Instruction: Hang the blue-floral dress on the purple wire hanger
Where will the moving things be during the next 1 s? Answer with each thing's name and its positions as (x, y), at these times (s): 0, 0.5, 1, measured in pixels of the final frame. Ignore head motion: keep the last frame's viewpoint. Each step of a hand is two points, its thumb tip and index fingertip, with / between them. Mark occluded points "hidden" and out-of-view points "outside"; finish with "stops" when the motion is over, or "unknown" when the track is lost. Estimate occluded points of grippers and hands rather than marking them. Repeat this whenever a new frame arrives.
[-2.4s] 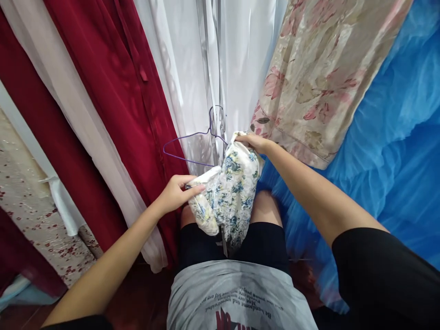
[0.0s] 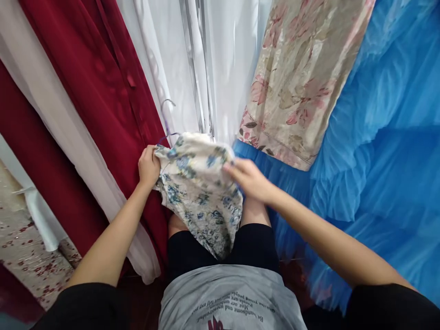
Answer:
blue-floral dress: (201, 191) (156, 225) (222, 193)
purple wire hanger: (177, 143) (154, 179) (233, 150)
right hand: (224, 169)/(219, 175) (231, 172)/(226, 169) (286, 152)/(282, 156)

